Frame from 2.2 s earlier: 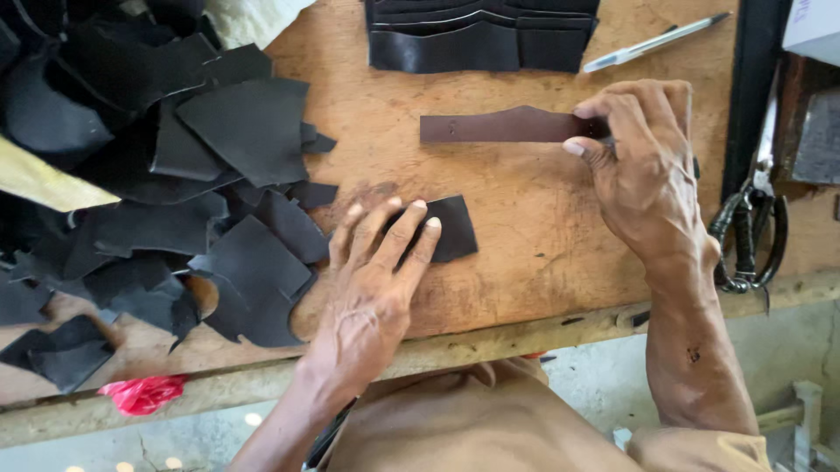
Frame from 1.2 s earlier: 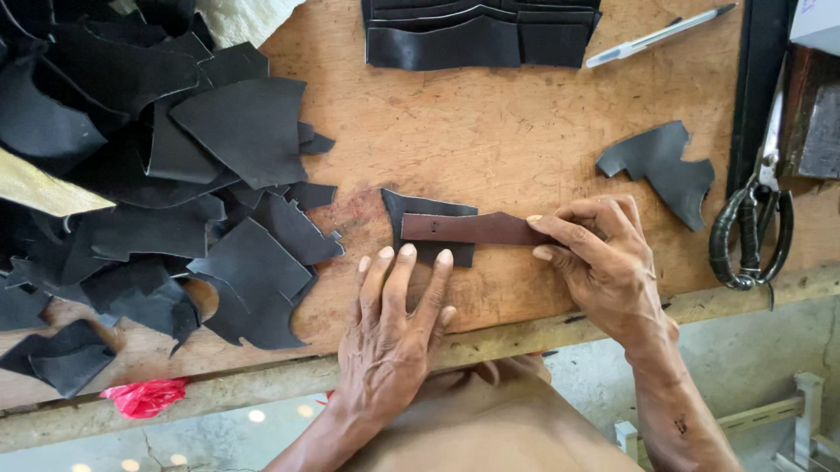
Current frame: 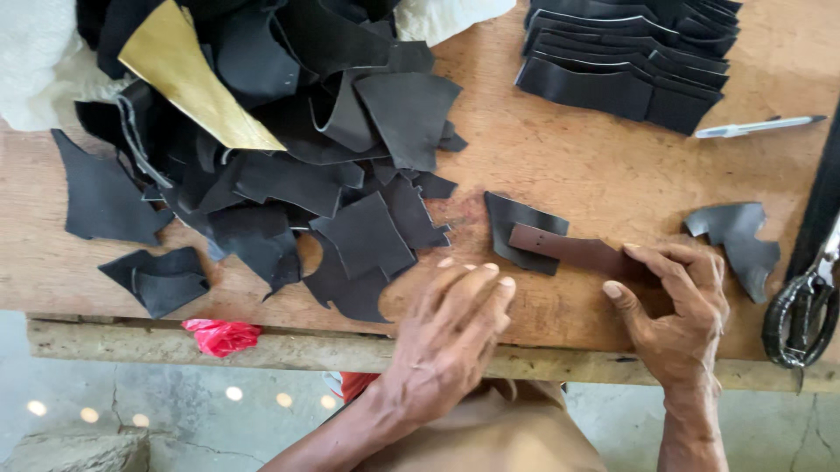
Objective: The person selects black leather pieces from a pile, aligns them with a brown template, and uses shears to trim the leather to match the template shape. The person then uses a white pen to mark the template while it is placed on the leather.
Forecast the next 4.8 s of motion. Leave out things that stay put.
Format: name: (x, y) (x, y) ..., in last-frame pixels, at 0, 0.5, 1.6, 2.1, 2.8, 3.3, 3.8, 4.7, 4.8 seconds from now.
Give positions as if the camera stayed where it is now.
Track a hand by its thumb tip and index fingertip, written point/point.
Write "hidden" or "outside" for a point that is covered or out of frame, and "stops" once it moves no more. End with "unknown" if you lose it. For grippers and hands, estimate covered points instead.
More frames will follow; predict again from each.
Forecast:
brown template strip: (585, 253) (590, 255) (593, 245) (590, 245) (590, 245) (590, 245) (590, 245) (551, 270) (544, 276)
small four-sided black leather piece: (524, 232) (524, 232) (524, 232) (524, 232) (524, 232) (524, 232) (524, 232) (458, 182) (472, 185)
Y-shaped notched black leather piece: (412, 214) (403, 212) (495, 155) (554, 241) (564, 278) (512, 235) (581, 251) (577, 222) (559, 224)
left hand: (502, 321)/(507, 278) (415, 254)/(411, 228) (458, 233)/(457, 207) (504, 276)/(510, 249) (551, 301)/(544, 218) (502, 261)/(470, 207) (563, 265)/(546, 203) (429, 190)/(429, 145) (456, 176)/(457, 139)
right hand: (603, 284)/(632, 253) (604, 282)/(633, 253) (658, 269)/(669, 251) (591, 264)/(588, 236) (586, 305)/(592, 268) (524, 256)/(540, 193) (566, 326)/(578, 253) (611, 247)/(621, 213) (598, 253)/(608, 222)

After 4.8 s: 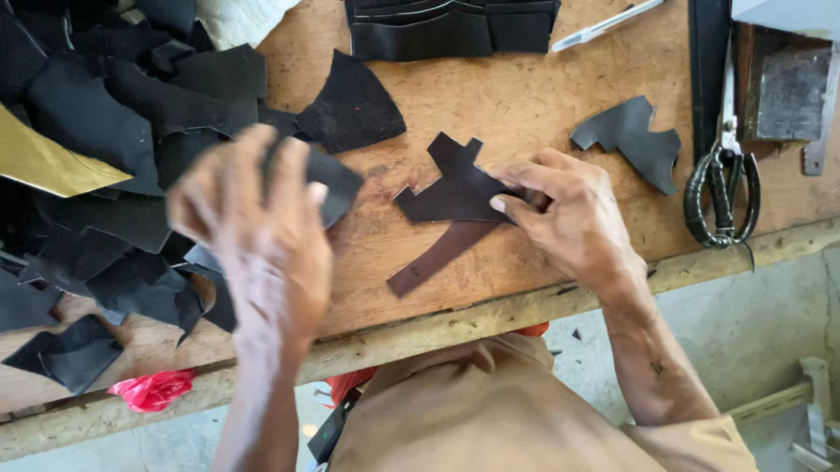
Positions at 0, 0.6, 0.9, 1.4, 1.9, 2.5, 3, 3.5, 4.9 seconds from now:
brown template strip: (454, 244) (468, 239) (472, 257) (528, 219) (494, 209) (488, 210) (556, 160) (585, 145) (538, 218)
Y-shaped notched black leather piece: (455, 187) (445, 192) (439, 187) (441, 185) (436, 188) (431, 189) (441, 194) (458, 199) (489, 209)
left hand: (319, 179)/(295, 145) (382, 250)/(429, 200) (388, 256)/(446, 204) (390, 257)/(434, 186) (406, 255)/(378, 151) (405, 257)/(375, 153) (400, 220)/(402, 137) (425, 220)/(430, 171) (460, 235)/(466, 174)
right hand: (497, 205)/(497, 171) (533, 243)/(531, 212) (521, 278)/(511, 242) (561, 237)/(564, 203) (530, 222)/(526, 190) (529, 227)/(523, 193) (590, 185)/(597, 143) (604, 185)/(625, 143) (576, 236)/(572, 205)

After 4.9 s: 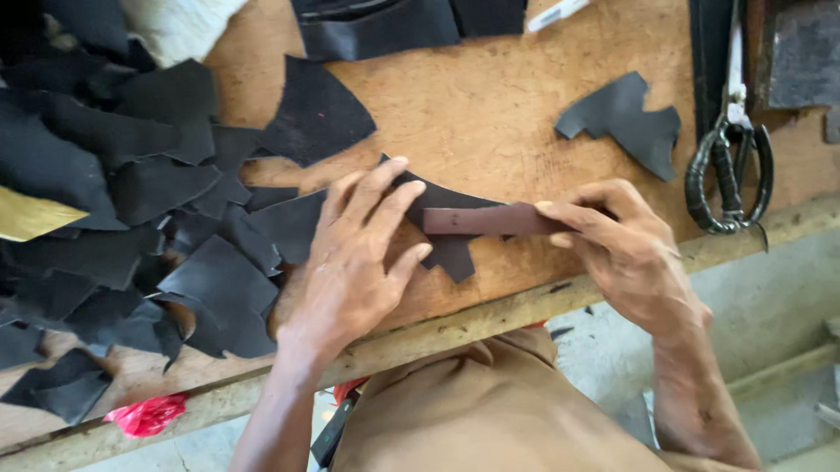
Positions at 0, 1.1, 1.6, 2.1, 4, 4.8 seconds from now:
brown template strip: (512, 220) (512, 205) (514, 202) (556, 154) (543, 127) (533, 150)
Y-shaped notched black leather piece: (449, 223) (473, 189) (472, 190) (403, 177) (189, 220) (189, 220)
left hand: (421, 254)/(418, 188) (389, 232)/(400, 195) (396, 232)/(397, 192) (388, 235)/(373, 236) unknown
right hand: (554, 239)/(546, 207) (548, 231)/(549, 193) (549, 224)/(543, 189) (559, 197)/(578, 173) (523, 201)/(535, 169) (504, 236)/(503, 191)

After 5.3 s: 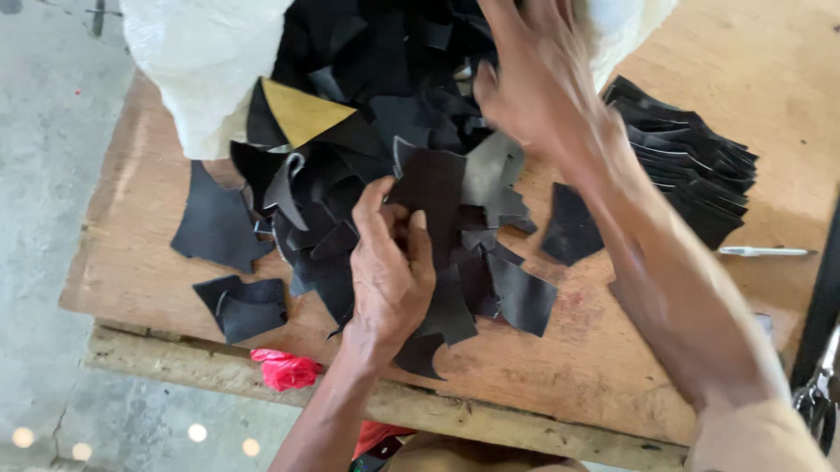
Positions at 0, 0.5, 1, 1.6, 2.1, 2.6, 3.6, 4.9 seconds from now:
Y-shaped notched black leather piece: (491, 170) (491, 170) (491, 170) (491, 170) (491, 170) (491, 170) (491, 170) (587, 261)
broad black leather scrap: (428, 190) (450, 214) (372, 156) (328, 142) stops
tapered flared black leather piece: hidden hidden (479, 206) (518, 211) (511, 192) (564, 263) (579, 331) (579, 331)
left hand: (417, 217)/(382, 177) (380, 239)/(369, 213) (362, 195)/(332, 149) (487, 249)/(475, 203) (472, 189)/(461, 192) (536, 284)/(522, 253) (422, 219)/(443, 163) (553, 296)/(560, 281)

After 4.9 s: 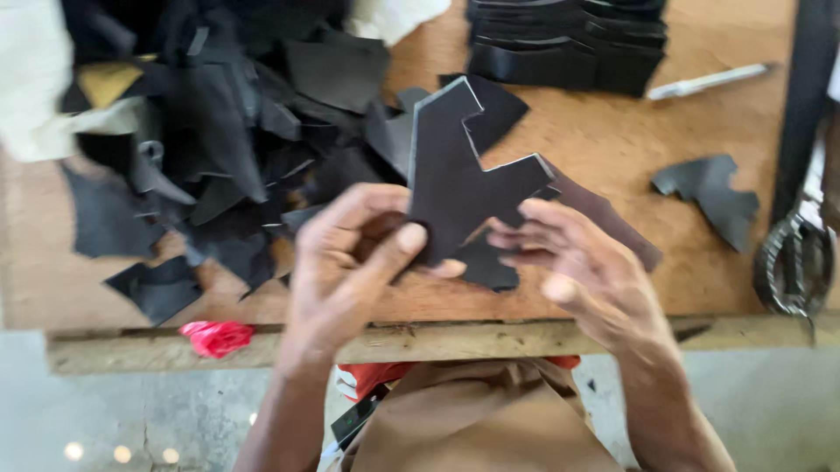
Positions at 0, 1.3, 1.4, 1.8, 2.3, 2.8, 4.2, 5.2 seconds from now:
brown template strip: (600, 214) (600, 214) (600, 214) (589, 214) (605, 197) (648, 192) (567, 258) (565, 259)
Y-shaped notched black leather piece: (459, 177) (470, 168) (407, 132) (307, 117) stops
tapered flared black leather piece: (488, 265) (488, 265) (488, 265) (488, 265) (522, 244) (535, 242) (526, 238) (533, 243)
left hand: (413, 232)/(418, 212) (463, 227)/(451, 163) (427, 203)/(415, 152) (364, 181)/(334, 145) (477, 281)/(528, 240) (513, 270)/(503, 193) (463, 222)/(490, 171) (465, 215)/(475, 167)
right hand: (545, 270)/(531, 210) (552, 196)/(545, 167) (569, 192)/(565, 165) (600, 252)/(619, 208) (628, 239)/(639, 207) (661, 240)/(679, 216) (594, 286)/(593, 249) (592, 286)/(595, 250)

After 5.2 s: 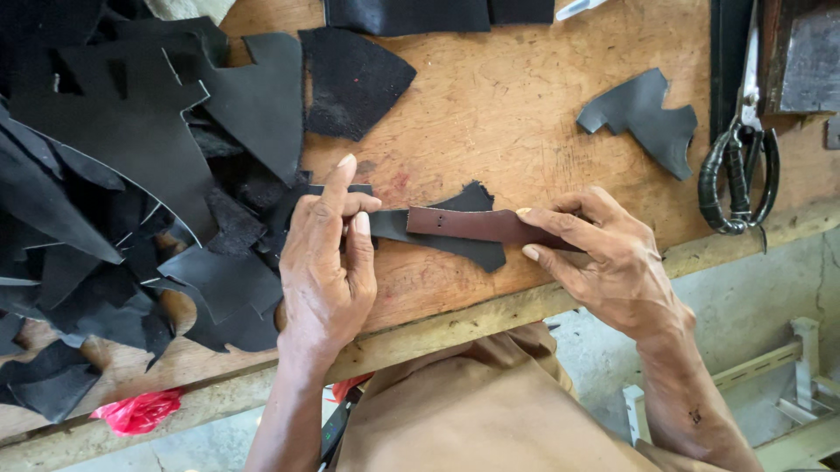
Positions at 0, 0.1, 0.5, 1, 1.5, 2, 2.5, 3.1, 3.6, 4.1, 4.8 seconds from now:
brown template strip: (496, 226) (498, 226) (495, 228) (488, 233) (485, 232) (401, 302) (509, 373) stops
small four-sided black leather piece: (315, 194) (315, 194) (315, 194) (315, 194) (315, 194) (315, 194) (315, 194) (315, 194) (335, 223) (299, 229) hidden
tapered flared black leather piece: (449, 227) (449, 227) (453, 226) (446, 247) stops
small jagged black leather scrap: hidden hidden hidden (196, 242) (76, 232) (350, 295) (370, 267) (19, 237) (83, 227) (83, 227) hidden
oblong black leather scrap: hidden hidden hidden hidden hidden hidden hidden (215, 232) (210, 239) (171, 334) (171, 355)
left hand: (357, 215)/(344, 158) (356, 215)/(339, 157) (353, 213)/(338, 160) (381, 263)/(364, 206) (63, 248)/(25, 240) (332, 300)/(333, 281) (337, 289)/(341, 265) outside (198, 282)/(168, 250) (107, 341)/(69, 364) (109, 320)/outside
right hand: (531, 251)/(526, 210) (532, 250)/(527, 211) (533, 251)/(526, 211) (526, 251)/(520, 208) (524, 250)/(525, 207) (433, 335)/(441, 257) (413, 235)/(399, 217) (341, 253)/(306, 200) (331, 228)/(325, 208) (280, 242)/(253, 202) outside

